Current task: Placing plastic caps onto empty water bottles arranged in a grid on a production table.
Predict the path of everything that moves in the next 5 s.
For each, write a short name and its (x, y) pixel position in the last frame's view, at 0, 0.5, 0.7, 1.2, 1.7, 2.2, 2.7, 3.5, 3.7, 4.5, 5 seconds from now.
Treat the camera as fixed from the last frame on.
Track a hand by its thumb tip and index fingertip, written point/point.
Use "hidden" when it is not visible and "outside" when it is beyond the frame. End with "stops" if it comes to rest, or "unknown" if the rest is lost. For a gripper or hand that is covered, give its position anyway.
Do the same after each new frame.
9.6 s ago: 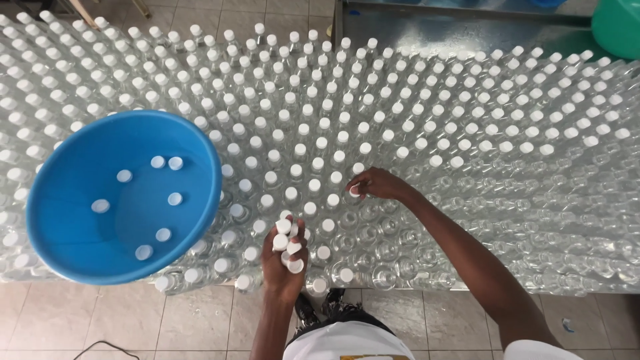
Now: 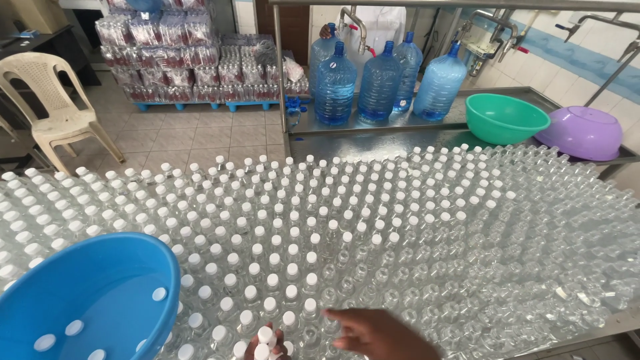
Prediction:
white bottle cap: hidden (293, 329) (299, 333) (334, 309) (320, 336) (309, 331) (311, 330) hidden hidden (304, 324) (304, 324)
white bottle cap: hidden hidden hidden hidden hidden hidden hidden outside outside (357, 356) (328, 342)
right hand: (339, 346)/(321, 309) (299, 337)/(289, 318) (297, 341)/(295, 326) (333, 319)/(327, 295) (315, 344)/(315, 327) (307, 338)/(303, 330) (305, 334)/(301, 331) outside outside outside/(348, 341) (322, 353)/(322, 339)

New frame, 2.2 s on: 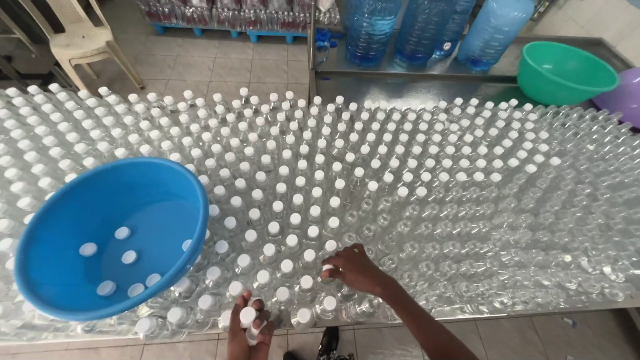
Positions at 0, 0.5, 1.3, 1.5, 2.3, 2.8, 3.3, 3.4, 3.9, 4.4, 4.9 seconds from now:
handful of white bottle caps: (251, 323) (254, 321) (296, 337) (315, 336) outside outside (306, 348) (307, 347) (312, 348) outside outside
white bottle cap: hidden hidden (300, 327) (319, 326) (374, 297) (346, 281) (343, 278) (343, 280) (342, 279) (348, 286) (348, 286)
white bottle cap: hidden hidden hidden hidden hidden hidden hidden hidden hidden (334, 337) (348, 258)
left hand: (239, 300)/(247, 296) (242, 304)/(253, 297) (290, 306)/(307, 298) (306, 305)/(325, 296) (289, 356)/(295, 340) (287, 358)/(292, 343) (294, 327)/(303, 315) (294, 328)/(305, 311) (304, 324)/(309, 304) (322, 332)/(325, 307) (259, 341)/(271, 339)
right hand: (327, 276)/(323, 268) (325, 272)/(321, 269) (302, 345)/(296, 310) (312, 344)/(312, 320) (374, 307)/(368, 284) (341, 290)/(341, 278) (338, 284)/(335, 278) (337, 284)/(335, 277) (337, 284)/(337, 280) (330, 334)/(317, 331) (340, 265)/(343, 252)

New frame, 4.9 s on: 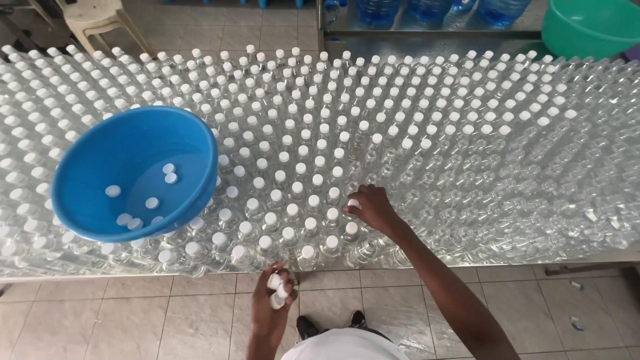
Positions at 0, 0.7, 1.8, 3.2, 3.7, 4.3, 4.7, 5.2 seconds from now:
handful of white bottle caps: (277, 291) (261, 240) (346, 214) (312, 209) (330, 215) (321, 217) (318, 217) (331, 208)
white bottle cap: hidden hidden (370, 177) (355, 184) stops
white bottle cap: hidden hidden hidden (319, 198) (340, 196) (359, 167) (355, 165) (355, 164)
left hand: (270, 267)/(281, 267) (253, 221)/(260, 220) (353, 191)/(342, 181) (313, 192)/(314, 193) (334, 196)/(335, 195) (320, 196)/(325, 193) (315, 198)/(321, 194) (330, 189)/(335, 185)
right hand: (346, 211)/(349, 200) (350, 207)/(348, 204) (371, 187)/(363, 176) (346, 187)/(349, 189) (345, 187)/(338, 176) (354, 174)/(353, 160) (350, 165)/(350, 167) (349, 167)/(349, 165)

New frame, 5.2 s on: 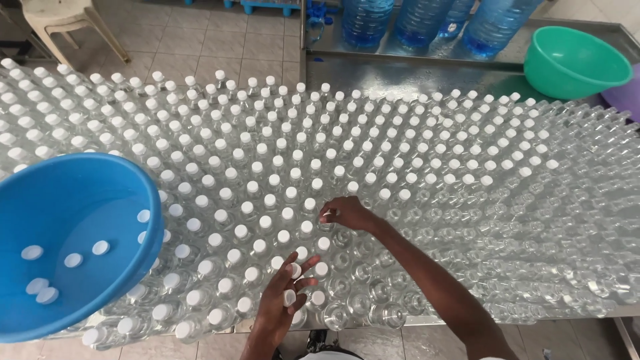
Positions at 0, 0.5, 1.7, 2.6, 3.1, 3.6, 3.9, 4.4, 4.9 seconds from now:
handful of white bottle caps: (292, 286) (317, 293) (295, 300) hidden hidden hidden hidden hidden hidden
white bottle cap: (294, 270) (323, 265) (346, 204) stops
white bottle cap: (289, 297) (317, 294) (295, 301) (317, 278) (343, 282) (354, 260) (389, 208) (367, 199) (363, 202)
left hand: (291, 265)/(299, 254) (317, 260)/(315, 240) (291, 270)/(300, 264) (316, 266)/(311, 250) (344, 278)/(331, 243) (336, 272)/(338, 253) (298, 274)/(305, 262) (273, 283)/(279, 273) (223, 290)/(232, 280)
right hand: (320, 221)/(321, 216) (331, 276)/(317, 258) (342, 200)/(340, 203) (338, 239)/(330, 224) (341, 294)/(327, 277) (357, 259)/(346, 254) (383, 213)/(385, 203) (361, 205)/(363, 202) (361, 205)/(356, 205)

